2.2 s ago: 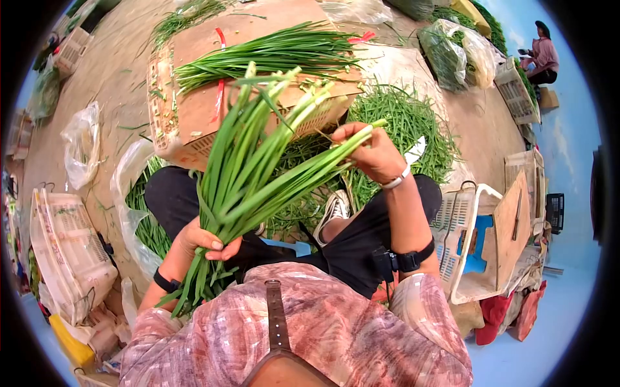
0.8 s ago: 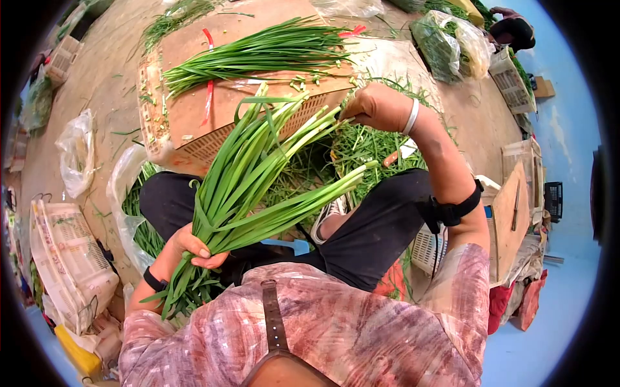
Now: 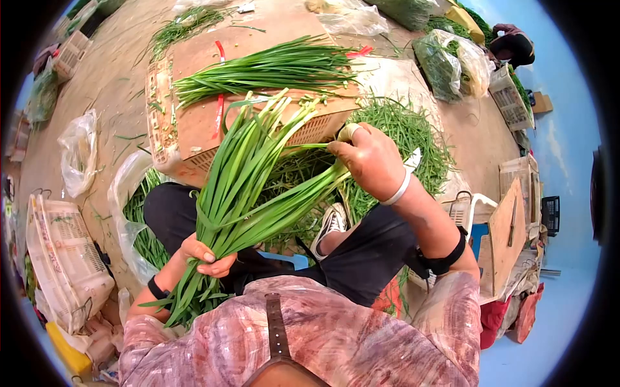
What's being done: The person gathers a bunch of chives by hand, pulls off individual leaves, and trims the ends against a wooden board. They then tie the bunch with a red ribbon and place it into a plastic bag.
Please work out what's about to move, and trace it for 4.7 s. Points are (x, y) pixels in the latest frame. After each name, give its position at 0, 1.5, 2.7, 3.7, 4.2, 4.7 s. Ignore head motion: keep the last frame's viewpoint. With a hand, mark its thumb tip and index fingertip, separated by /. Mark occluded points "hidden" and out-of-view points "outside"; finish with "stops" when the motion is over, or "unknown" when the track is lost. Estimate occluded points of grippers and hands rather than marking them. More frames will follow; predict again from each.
bunch of green chives: (244, 198) (264, 204) (270, 212) (281, 214) (276, 219) (214, 196)
left hand: (210, 254)/(227, 257) (230, 260)/(267, 228) (249, 264)/(264, 252) (262, 265)/(268, 253) (257, 258)/(263, 244) (177, 222)/(190, 189)
right hand: (345, 153)/(336, 146) (336, 137)/(331, 137) (340, 139)/(342, 133) (340, 156)/(348, 141) (394, 134)/(407, 124) (366, 151)/(367, 144)

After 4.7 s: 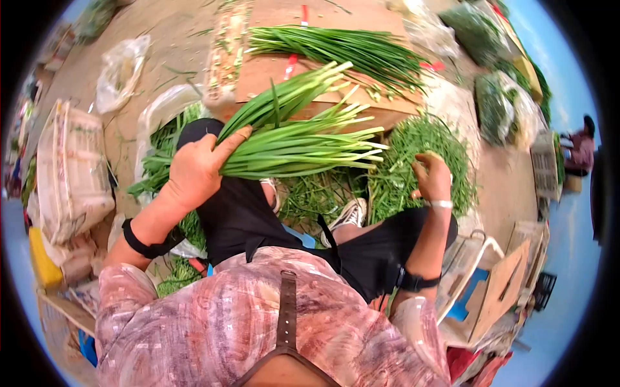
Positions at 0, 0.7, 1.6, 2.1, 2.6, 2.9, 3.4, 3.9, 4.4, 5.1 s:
bunch of green chives: (266, 143) (203, 134) (195, 144) (196, 148) (210, 145) (235, 156) (262, 172) (273, 179) (250, 193) (348, 151)
left hand: (216, 157)/(245, 127) (200, 176)/(201, 151) (193, 191)/(208, 170) (185, 191)/(204, 175) (194, 205)/(209, 185) (209, 206)/(211, 157) (218, 208)/(244, 162) (234, 209)/(255, 163) (223, 233)/(235, 186) (279, 177)/(326, 139)
right hand: (417, 156)/(419, 150) (248, 162)/(253, 142) (302, 158)/(305, 151) (267, 117)/(261, 107) (308, 132)/(289, 127) (352, 128)/(304, 93) (355, 121)/(331, 81) (349, 127)/(343, 122) (297, 131)/(287, 124) (468, 120)/(461, 98)

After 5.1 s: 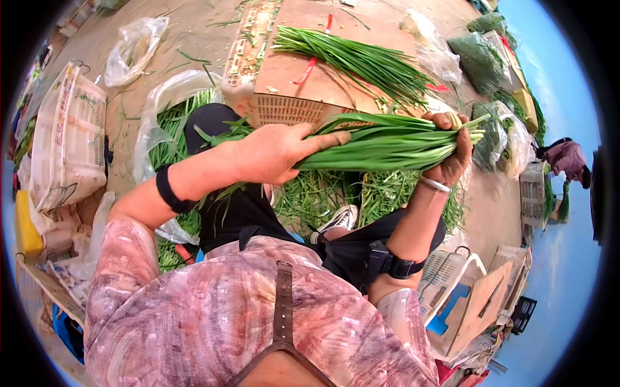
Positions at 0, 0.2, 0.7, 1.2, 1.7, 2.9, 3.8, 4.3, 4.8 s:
bunch of green chives: (363, 145) (392, 150) (417, 165) (450, 168) (433, 182) (400, 207) (403, 212) (404, 209) (413, 219)
left hand: (294, 163)/(346, 132) (327, 164)/(372, 130) (304, 131)/(310, 100) (336, 174)/(352, 157) (341, 169)/(348, 162) (345, 153)/(356, 162) (336, 124)/(373, 157) (368, 123)/(376, 105) (257, 61)/(265, 64)
right hand: (467, 131)/(463, 113) (489, 137)/(485, 125) (519, 158)/(516, 152) (537, 180)/(532, 181) (507, 236)/(504, 239) (473, 251)/(469, 249) (475, 244)/(471, 242) (470, 246)/(465, 242) (475, 255)/(472, 250)

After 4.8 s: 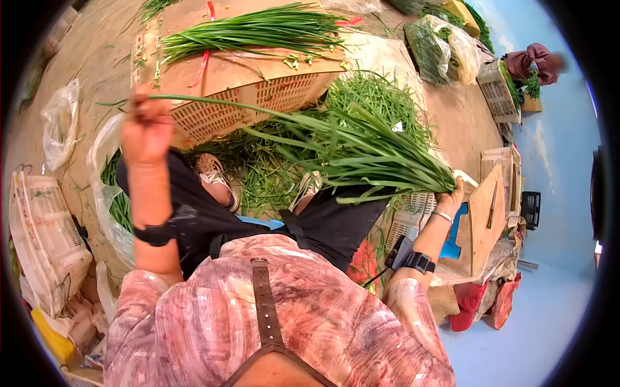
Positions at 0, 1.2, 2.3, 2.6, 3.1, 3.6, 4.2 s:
bunch of green chives: (378, 160) (476, 140) (403, 119) (394, 121) (381, 126) (387, 106) (292, 78)
left hand: (135, 94)/(141, 92) (211, 147)/(216, 132) (274, 116)/(282, 107) (273, 66)/(278, 50) (315, 110)/(314, 108) (247, 126)/(245, 123) (327, 60)/(306, 12)
right hand: (457, 173)/(452, 169) (539, 195)/(537, 190) (498, 116)/(494, 117) (489, 114)/(485, 115) (473, 102)/(469, 103) (478, 72)/(475, 76) outside

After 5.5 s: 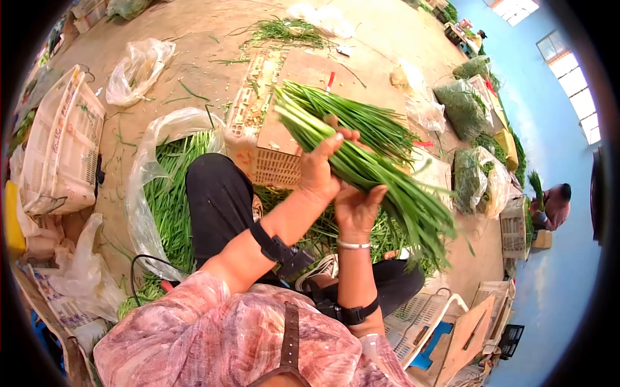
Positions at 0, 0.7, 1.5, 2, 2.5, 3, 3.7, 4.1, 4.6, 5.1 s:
bunch of green chives: (363, 164) (427, 77) (405, 109) (372, 155) (352, 131) (353, 132) (351, 130) (356, 121) (355, 128) (380, 149)
left hand: (339, 136)/(334, 119) (366, 137)/(356, 75) (386, 139)/(385, 102) (351, 193)/(361, 193) (352, 174)/(356, 176) (359, 177)/(362, 176) (359, 181)/(360, 179) (353, 189)/(350, 187) (354, 188)/(352, 184) (327, 189)/(327, 170)
right hand: (382, 188)/(363, 156) (383, 79)/(391, 72) (400, 101)/(393, 94) (375, 136)/(367, 132) (377, 144)/(377, 148) (367, 160)/(370, 160) (353, 210)/(356, 212) (343, 129)/(349, 127) (414, 168)/(425, 168) (340, 161)/(343, 158)

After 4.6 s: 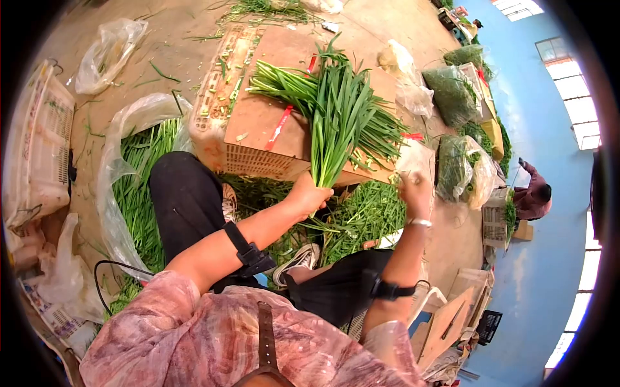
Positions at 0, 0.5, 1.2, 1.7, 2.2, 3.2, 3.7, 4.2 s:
bunch of green chives: (337, 121) (365, 146) (321, 136) (319, 137) (317, 136) (318, 149) stops
left hand: (333, 188)/(331, 184) (304, 189)/(304, 168) (302, 186)/(310, 192) (310, 198)/(315, 192) (303, 198)/(318, 193) (300, 195)/(321, 193) (306, 200)/(321, 192) (307, 191)/(327, 186)
right hand: (402, 167)/(413, 165) (318, 161)/(322, 154) (333, 177)/(328, 176) (330, 168)/(337, 172) (351, 145)/(351, 148) (391, 155)/(384, 156) (380, 142)/(375, 146) (319, 201)/(320, 202)

